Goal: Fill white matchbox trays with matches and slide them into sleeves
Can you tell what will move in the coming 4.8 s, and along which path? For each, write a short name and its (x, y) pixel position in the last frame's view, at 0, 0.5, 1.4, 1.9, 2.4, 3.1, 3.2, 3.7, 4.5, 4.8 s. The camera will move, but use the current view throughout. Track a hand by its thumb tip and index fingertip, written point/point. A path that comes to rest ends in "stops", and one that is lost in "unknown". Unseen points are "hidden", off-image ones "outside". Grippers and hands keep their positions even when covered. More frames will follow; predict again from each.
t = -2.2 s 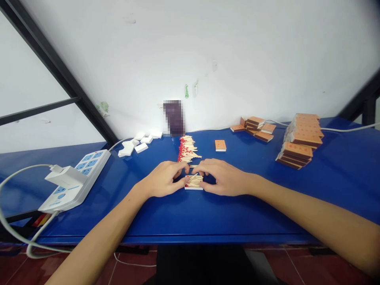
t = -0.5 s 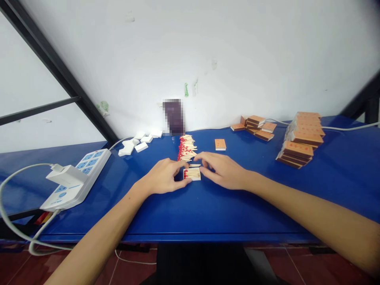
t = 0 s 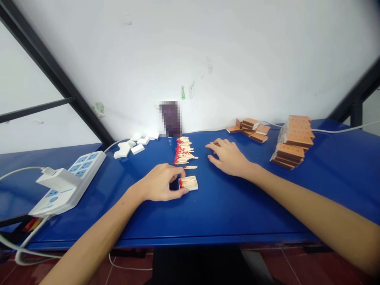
white matchbox tray filled with matches: (188, 184) (183, 177) (187, 180) hidden hidden hidden hidden hidden hidden hidden
orange matchbox sleeve: (212, 157) (208, 168) (196, 178) (196, 178) (281, 139) (291, 143) (292, 143) (295, 146) stops
empty white matchbox tray: (137, 150) (137, 150) (137, 150) (137, 150) (137, 150) (137, 150) (137, 150) (139, 148) (154, 152) (162, 155)
orange matchbox sleeve: hidden hidden hidden hidden hidden hidden hidden hidden (215, 144) (210, 152)
left hand: (187, 189)/(182, 182) (183, 184)/(176, 177) (195, 192)/(193, 169) (195, 190)/(195, 162) (185, 170)/(190, 165) (186, 174)/(187, 173) (185, 173)/(186, 171) (146, 150)/(144, 144) (157, 153)/(158, 148) (164, 151)/(171, 153)
right hand: (209, 155)/(206, 149) (208, 174)/(200, 163) (198, 187)/(190, 177) (195, 186)/(187, 176) (274, 146)/(264, 137) (285, 150)/(275, 146) (285, 149)/(274, 145) (243, 130)/(241, 126) (222, 145)/(213, 145) (206, 157)/(207, 154)

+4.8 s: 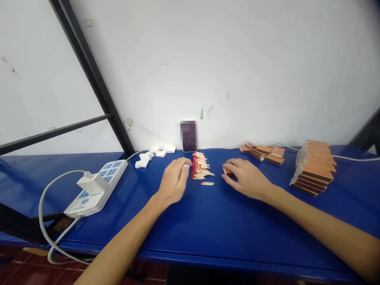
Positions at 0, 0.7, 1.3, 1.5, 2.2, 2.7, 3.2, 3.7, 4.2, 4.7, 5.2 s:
empty white matchbox tray: (185, 168) (215, 212) stops
left hand: (188, 164)/(192, 167) (203, 179)/(203, 185) (193, 176)/(196, 176) (192, 175)/(194, 175) (191, 174)/(193, 175) (190, 174)/(192, 175) (193, 180)/(196, 179) (197, 183)/(200, 183) (200, 184)/(201, 184) stops
right hand: (224, 174)/(224, 171) (224, 188)/(234, 196) (214, 184)/(212, 178) (213, 174)/(211, 170) (210, 174)/(211, 176) (213, 179)/(213, 182) (216, 178)/(212, 180) (213, 184)/(209, 181) (213, 184)/(213, 186) (208, 183)/(209, 185) (215, 184)/(211, 185)

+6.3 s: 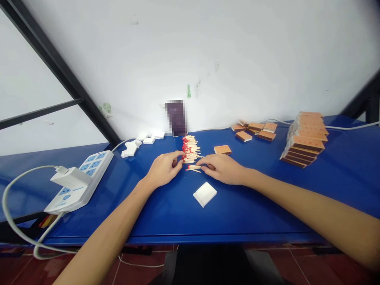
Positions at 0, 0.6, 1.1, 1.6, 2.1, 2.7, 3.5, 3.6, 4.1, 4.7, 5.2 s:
left hand: (182, 162)/(186, 156) (184, 162)/(188, 155) (184, 163)/(189, 154) (185, 163)/(189, 154) (185, 163)/(188, 153) (178, 157)/(183, 157) (185, 184)/(183, 180) (187, 181)/(181, 182) (181, 156)/(187, 147) (196, 172)/(193, 171) (181, 153)/(176, 162)
right hand: (203, 167)/(197, 167) (206, 158)/(203, 155) (202, 158)/(202, 157) (202, 156)/(202, 159) (207, 156)/(207, 160) (196, 161)/(197, 166) (204, 162)/(203, 164) (205, 161)/(203, 164) (202, 162)/(201, 164) (198, 169)/(200, 165) (197, 169)/(200, 166)

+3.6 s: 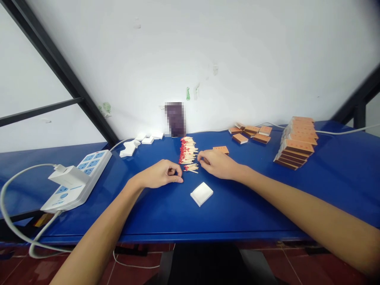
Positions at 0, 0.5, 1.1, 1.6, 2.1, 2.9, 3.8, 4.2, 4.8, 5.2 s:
left hand: (185, 181)/(179, 182) (180, 156)/(185, 148) (194, 173)/(191, 171) (180, 154)/(175, 162) (180, 160)/(177, 168) (184, 164)/(188, 159) (183, 168)/(188, 165) (182, 164)/(189, 163) (181, 170)/(182, 171) (183, 173)/(175, 177)
right hand: (203, 162)/(201, 165) (200, 163)/(199, 165) (196, 170)/(198, 166) (194, 170)/(198, 167) (194, 173)/(193, 171) (195, 170)/(198, 167) stops

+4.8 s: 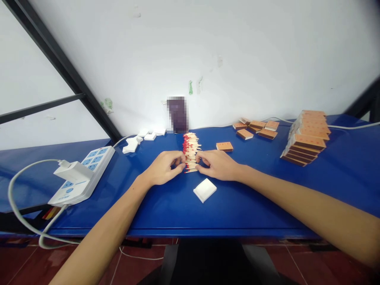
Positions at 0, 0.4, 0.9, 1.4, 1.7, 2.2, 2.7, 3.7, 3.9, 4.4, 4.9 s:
left hand: (183, 166)/(184, 167) (185, 170)/(177, 173) (188, 172)/(178, 173) (186, 167)/(182, 174) (183, 167)/(179, 173) (184, 166)/(174, 171) (185, 166)/(174, 170) stops
right hand: (198, 166)/(199, 165) (199, 167)/(200, 166) (198, 167)/(202, 167) (198, 167)/(210, 169) (198, 169)/(209, 169) (201, 170)/(195, 174) (202, 171)/(191, 172) (200, 170)/(197, 176) (200, 171)/(198, 175) (201, 168)/(194, 171) (201, 168)/(196, 173)

